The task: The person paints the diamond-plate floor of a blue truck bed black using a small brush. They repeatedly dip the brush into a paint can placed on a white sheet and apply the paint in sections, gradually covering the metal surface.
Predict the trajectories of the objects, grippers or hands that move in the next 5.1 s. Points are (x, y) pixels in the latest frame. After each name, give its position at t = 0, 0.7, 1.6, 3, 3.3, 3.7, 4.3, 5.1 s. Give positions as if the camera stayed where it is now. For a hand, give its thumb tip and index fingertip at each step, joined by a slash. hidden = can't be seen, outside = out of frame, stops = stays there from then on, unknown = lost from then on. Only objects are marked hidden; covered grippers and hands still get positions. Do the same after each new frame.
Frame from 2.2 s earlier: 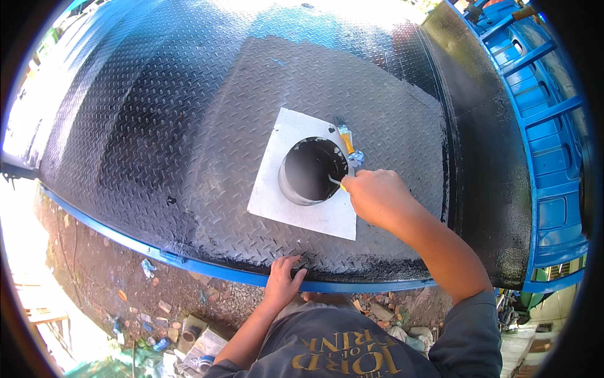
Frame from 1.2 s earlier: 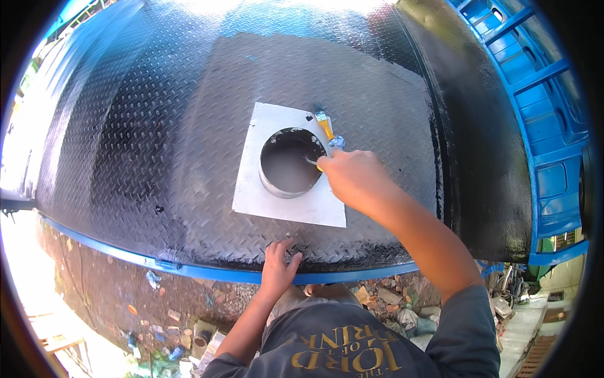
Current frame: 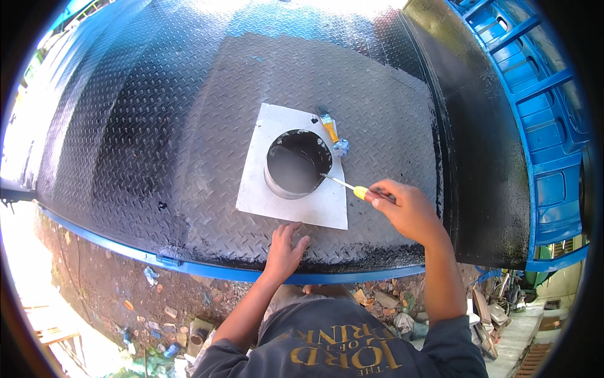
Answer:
small paint roller with red and yellow handle: (342, 183) (323, 198) (452, 244) (447, 257) (444, 262) (446, 257) (450, 224) (452, 202)
left hand: (307, 241)/(300, 225) (311, 260)/(307, 248) (370, 205)/(370, 194) unknown
right hand: (373, 200)/(371, 194) (358, 230)/(344, 228) (443, 263)/(445, 255) (430, 261)/(433, 260) (431, 265)/(435, 264) (431, 253)/(432, 254) (435, 221)/(436, 221) (434, 196)/(434, 197)

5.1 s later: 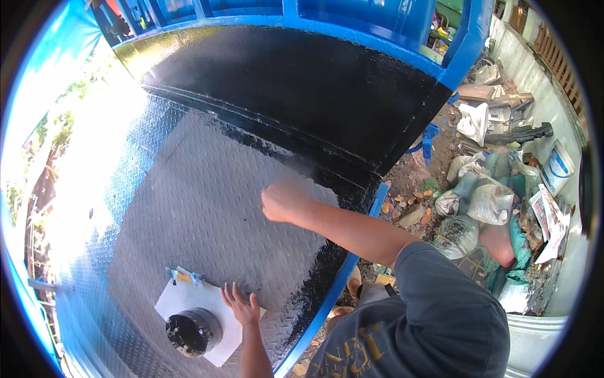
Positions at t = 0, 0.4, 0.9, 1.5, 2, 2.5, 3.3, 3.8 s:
small paint roller with red and yellow handle: (294, 174) (283, 166) (269, 149) (244, 152) (247, 144) (247, 149) (228, 136) (225, 139)
left hand: (254, 292)/(234, 284) (256, 292)/(235, 284) (262, 292)/(239, 284) (262, 294)/(238, 286) (262, 296)/(239, 286) (263, 297)/(237, 287) stops
right hand: (272, 204)/(276, 201) (262, 193)/(268, 189) (244, 180)/(252, 178) (221, 179)/(222, 179) (220, 174)/(224, 170) (221, 175)/(225, 171) (204, 159)/(207, 158) (204, 159)/(207, 157)

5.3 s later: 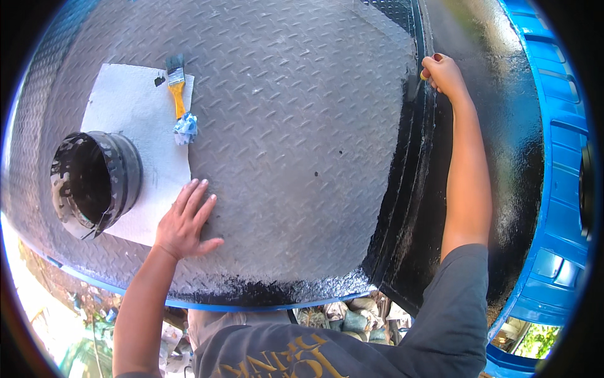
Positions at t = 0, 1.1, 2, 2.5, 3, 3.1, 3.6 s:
small paint roller with red and yellow handle: (420, 84) (425, 61) (397, 250) (373, 248) (442, 164) (438, 142) (453, 147)
left hand: (219, 242)/(211, 197) (220, 241)/(210, 196) (222, 224)/(215, 184) (222, 221)/(214, 182) (218, 225)/(211, 184) (216, 224)/(211, 185) (197, 332)/(194, 319)
right hand: (424, 59)/(427, 69) (430, 44)/(433, 53) (382, 303)/(386, 278) (361, 299)/(367, 276) (457, 170)/(452, 159) (463, 150)/(457, 138) (488, 154)/(480, 148)

